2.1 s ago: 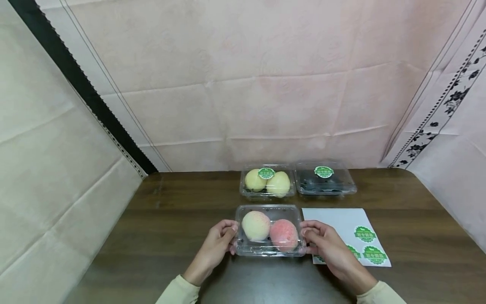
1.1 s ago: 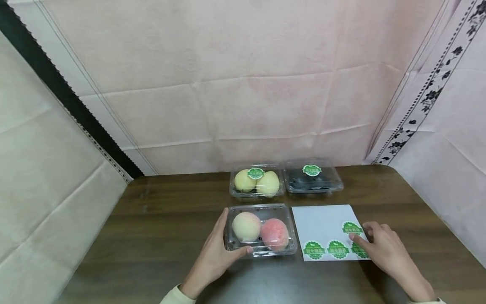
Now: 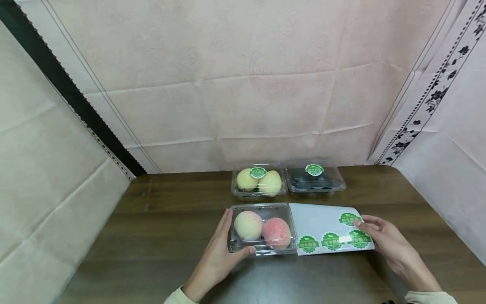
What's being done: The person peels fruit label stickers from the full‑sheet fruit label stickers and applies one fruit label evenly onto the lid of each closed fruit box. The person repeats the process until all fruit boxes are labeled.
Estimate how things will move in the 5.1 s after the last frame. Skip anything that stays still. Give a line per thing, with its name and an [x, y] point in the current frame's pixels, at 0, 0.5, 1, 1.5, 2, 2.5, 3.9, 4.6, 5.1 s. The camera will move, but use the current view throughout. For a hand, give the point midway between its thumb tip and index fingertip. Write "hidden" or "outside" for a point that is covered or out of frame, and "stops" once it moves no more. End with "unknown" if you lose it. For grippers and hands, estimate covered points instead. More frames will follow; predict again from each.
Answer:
white sheet of green fruit labels: [330, 228] [328, 224] [324, 219] [312, 214] [304, 208] [317, 209] [310, 208] stops
round green fruit label sticker: [350, 220] [346, 212] [334, 204] [312, 201] [302, 201] [303, 205] [298, 209] stops
left hand: [241, 227] [246, 225] [271, 221] [298, 208] [300, 210] [302, 211] [296, 211] stops
right hand: [356, 219] [351, 216] [340, 207] [314, 203] [302, 209] [301, 212] [298, 214] [304, 210] [307, 209]

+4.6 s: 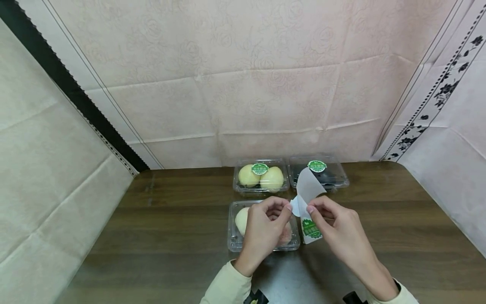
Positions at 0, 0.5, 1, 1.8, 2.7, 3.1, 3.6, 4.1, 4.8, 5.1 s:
white sheet of green fruit labels: [311, 205] [311, 205] [312, 206] [312, 207] [314, 209] [318, 214] [322, 216] [323, 224] [324, 228] [324, 228]
round green fruit label sticker: [297, 206] [299, 206] [300, 205] [298, 204] [296, 203] [296, 204] [289, 200] [272, 202] [266, 195] [267, 198]
left hand: [291, 207] [293, 208] [293, 208] [290, 207] [285, 205] [284, 205] [277, 203] [261, 206] [256, 206] [259, 209]
right hand: [305, 209] [308, 207] [310, 206] [313, 204] [320, 201] [326, 199] [345, 205] [352, 226] [315, 217] [281, 217]

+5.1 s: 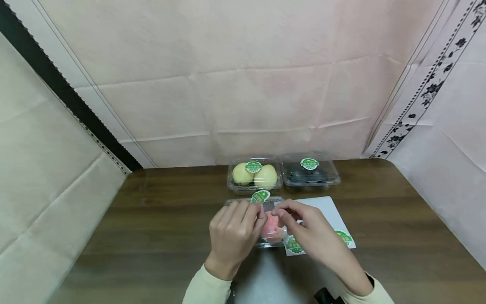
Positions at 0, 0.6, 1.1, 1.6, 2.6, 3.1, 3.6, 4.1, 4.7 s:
round green fruit label sticker: [260, 196] [264, 203] [263, 198] [268, 198] [263, 201] [258, 201] [260, 205] [258, 210] [258, 210]
left hand: [253, 207] [262, 213] [269, 211] [251, 200] [251, 205] [245, 205] [247, 208] stops
right hand: [274, 214] [268, 210] [271, 205] [275, 200] [272, 202] [271, 200] [270, 206] [269, 210] [269, 212]

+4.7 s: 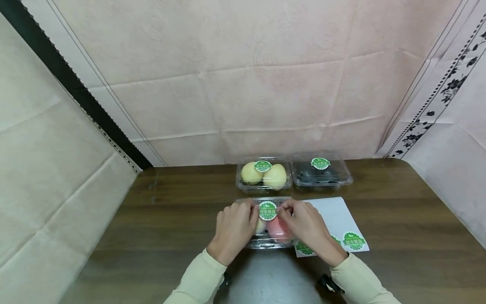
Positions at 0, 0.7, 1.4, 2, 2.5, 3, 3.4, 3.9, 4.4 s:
left hand: [254, 210] [253, 212] [255, 200] [259, 201] [256, 200] [249, 201] [270, 241] [264, 222] [247, 214]
right hand: [279, 212] [278, 214] [278, 198] [272, 200] [274, 198] [280, 204] [267, 227] [270, 209] [287, 205]

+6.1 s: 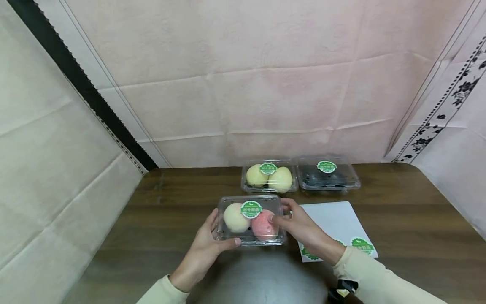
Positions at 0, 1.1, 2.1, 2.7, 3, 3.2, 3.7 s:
clear plastic box of two peaches: [251, 220] [220, 217] [209, 207] [209, 196] [210, 189] [211, 186] hidden
round green fruit label sticker: [251, 209] [219, 206] [209, 197] [209, 187] [210, 181] [211, 178] hidden
left hand: [226, 224] [194, 220] [184, 216] [185, 208] [188, 202] [188, 198] unknown
right hand: [274, 209] [246, 209] [233, 214] [229, 209] [228, 205] [228, 202] unknown

